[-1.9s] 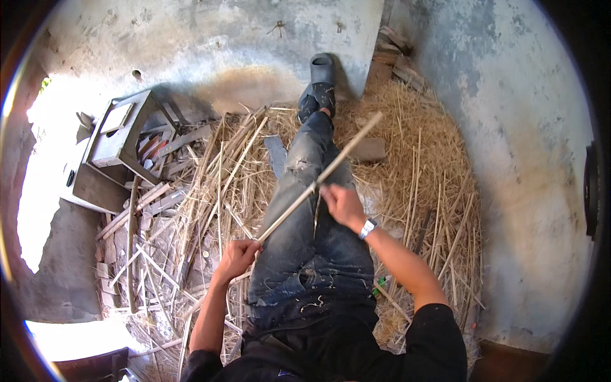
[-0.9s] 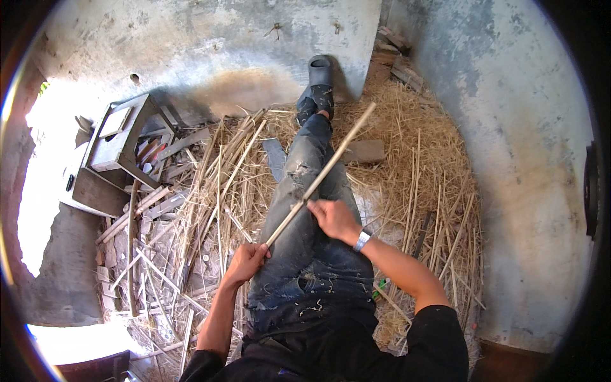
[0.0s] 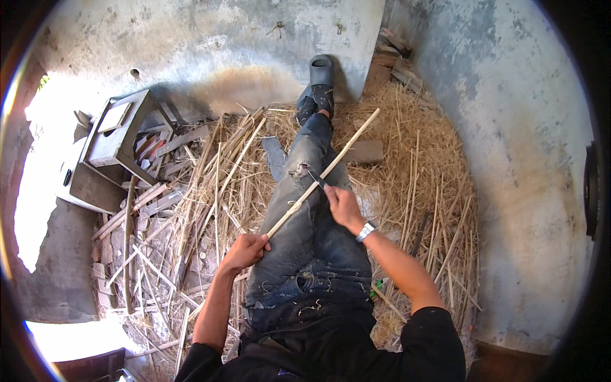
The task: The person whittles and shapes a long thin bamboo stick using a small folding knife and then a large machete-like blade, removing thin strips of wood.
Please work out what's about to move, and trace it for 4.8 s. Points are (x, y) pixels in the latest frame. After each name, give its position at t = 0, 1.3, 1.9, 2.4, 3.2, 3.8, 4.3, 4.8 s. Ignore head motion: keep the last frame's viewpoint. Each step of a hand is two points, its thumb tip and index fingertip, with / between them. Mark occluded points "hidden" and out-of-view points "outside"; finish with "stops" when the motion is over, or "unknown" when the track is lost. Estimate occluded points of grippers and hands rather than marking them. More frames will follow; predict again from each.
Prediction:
long thin bamboo stick: (304, 198) (299, 192) (303, 202) (308, 179) (313, 176) (321, 173) (315, 170) (342, 159)
small knife with pink handle: (322, 183) (322, 186) (306, 200) (307, 186) (313, 169) (336, 147) (311, 183) (338, 171)
left hand: (267, 234)/(267, 250) (270, 231)/(271, 246) (273, 244)/(271, 239) (264, 231)/(264, 232) (272, 229)/(272, 228) (276, 224)/(276, 225) (271, 223)/(278, 226) (284, 236)/(283, 226)
right hand: (327, 183)/(330, 195) (321, 190)/(323, 208) (296, 213)/(304, 209) (303, 197)/(306, 195) (327, 170)/(326, 159) (338, 166)/(334, 157) (317, 197)/(312, 186) (325, 182)/(330, 183)

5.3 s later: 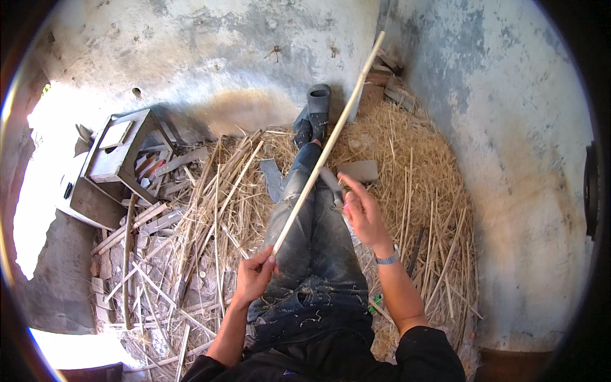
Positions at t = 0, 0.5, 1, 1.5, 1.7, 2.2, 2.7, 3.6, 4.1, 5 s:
long thin bamboo stick: (319, 167) (333, 173) (332, 165) (331, 159) (330, 163) (335, 150) (337, 149) (315, 144) (328, 163) (333, 148)
small knife with pink handle: (338, 188) (332, 165) (321, 188) (316, 191) (309, 191) (348, 178) (325, 187) (337, 156) (335, 160) (307, 192)
left hand: (273, 257)/(276, 246) (277, 267)/(279, 262) (283, 260)/(286, 257) (284, 256)/(289, 254) (288, 258)/(292, 254) (284, 250)/(286, 241) (283, 249)/(282, 240) (264, 263)/(259, 252) (266, 260)/(263, 251) (287, 246)/(283, 242)
right hand: (341, 197)/(338, 182) (345, 181)/(334, 160) (338, 192)/(329, 177) (329, 193)/(319, 176) (326, 205)/(314, 194) (328, 192)/(334, 182) (315, 198)/(320, 200) (345, 175)/(340, 157) (346, 177)/(334, 158) (316, 195)/(306, 176)

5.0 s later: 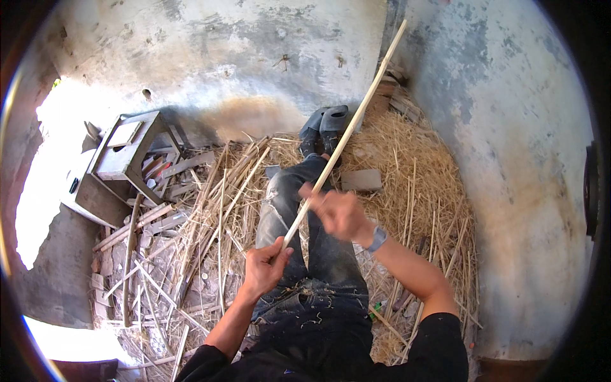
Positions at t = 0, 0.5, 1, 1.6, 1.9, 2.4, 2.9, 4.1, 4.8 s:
long thin bamboo stick: (336, 155) (331, 143) (329, 144) (332, 126) (318, 134) (336, 151) (344, 150) (371, 151) (355, 122)
small knife with pink handle: (310, 196) (298, 219) (356, 160) (307, 218) (365, 168) (325, 173) (321, 179) (332, 204) (371, 139)
left hand: (290, 248)/(286, 244) (292, 244)/(291, 242) (296, 241)/(298, 229) (292, 233)/(285, 215) (284, 231)/(280, 213) (294, 243)/(299, 239) (304, 240)/(308, 233) (302, 232)/(300, 217) (301, 227)/(305, 210)
right hand: (319, 199)/(310, 180) (308, 218)/(297, 205) (343, 178)/(341, 160) (304, 228)/(309, 227) (357, 175)/(358, 163) (332, 185)/(327, 163) (330, 192)/(326, 170) (324, 217)/(328, 218) (368, 157)/(369, 136)

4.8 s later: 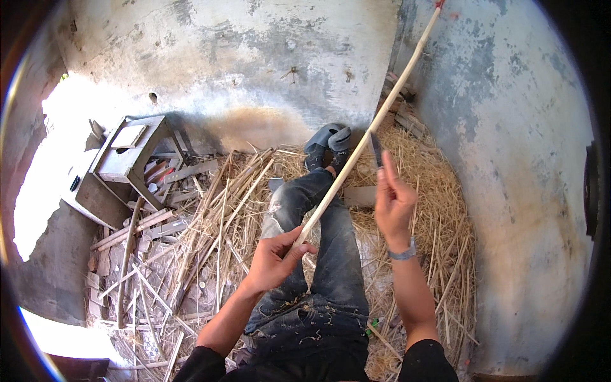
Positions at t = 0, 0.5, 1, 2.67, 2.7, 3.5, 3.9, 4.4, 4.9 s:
long thin bamboo stick: (364, 143) (362, 157) (362, 152) (360, 164) (360, 164) (349, 171) (337, 182) (324, 213) (321, 226)
small knife with pink handle: (379, 161) (328, 204) (313, 219) (362, 206) (361, 205) (357, 206) (375, 218) (361, 214) (302, 249)
left hand: (305, 246)/(309, 229) (308, 252)/(310, 239) (311, 247)/(317, 236) (307, 258)/(314, 245) (307, 258)/(314, 245) (292, 269)/(300, 257) (268, 280)/(272, 273) (256, 286)/(259, 284) (253, 293)/(252, 299)
right hand: (375, 179)/(377, 158) (336, 214)/(330, 191) (327, 223)/(321, 203) (346, 215)/(346, 209) (345, 215)/(345, 210) (344, 213)/(341, 217) (370, 227)/(369, 227) (371, 218)/(367, 223) (313, 245)/(316, 249)

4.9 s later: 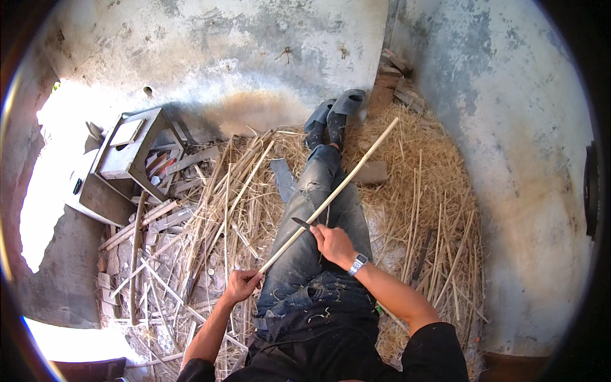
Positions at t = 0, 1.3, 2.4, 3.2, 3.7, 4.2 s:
long thin bamboo stick: (327, 202) (317, 194) (332, 171) (321, 156) (269, 117) (273, 118)
small knife with pink handle: (308, 226) (353, 163) (344, 180) (325, 145) (279, 128) (283, 135)
left hand: (262, 274)/(261, 281) (259, 270)/(258, 280) (288, 237)/(285, 233) (289, 221)/(293, 224) (258, 205)/(268, 208) (267, 209)/(273, 202)
right hand: (319, 221)/(323, 226) (351, 174)/(353, 184) (339, 185)/(342, 191) (329, 153)/(338, 157) (295, 126)/(294, 122) (289, 134)/(291, 126)

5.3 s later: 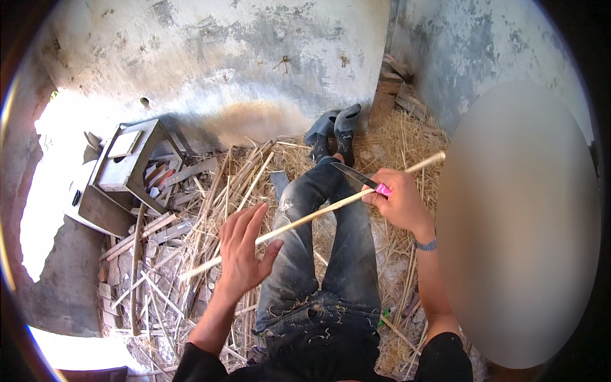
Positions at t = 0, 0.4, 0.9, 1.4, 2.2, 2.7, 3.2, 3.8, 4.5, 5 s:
long thin bamboo stick: (315, 215) (322, 248) (314, 248) (287, 229) (291, 246) (290, 245) (307, 249) (305, 253) (305, 257) (321, 260)
small knife with pink handle: (368, 182) (355, 191) (321, 242) (297, 218) (405, 107) (305, 231) (389, 141) (342, 190) (392, 166) (362, 155)
left hand: (278, 241)/(268, 211) (311, 285)/(314, 263) (307, 282)/(309, 258) (287, 264)/(285, 241) (284, 308)/(281, 282) (285, 295)/(283, 266) (293, 312)/(292, 284) (299, 279)/(303, 255) (299, 281)/(304, 262) (309, 290)/(318, 274)
right hand: (364, 199)/(368, 191) (348, 203)/(355, 203) (322, 247)/(339, 245) (297, 222)/(320, 217) (400, 112)/(405, 130) (308, 229)/(326, 231) (385, 144)/(391, 167) (328, 194)/(329, 205) (379, 159)/(380, 176) (365, 176)/(360, 156)

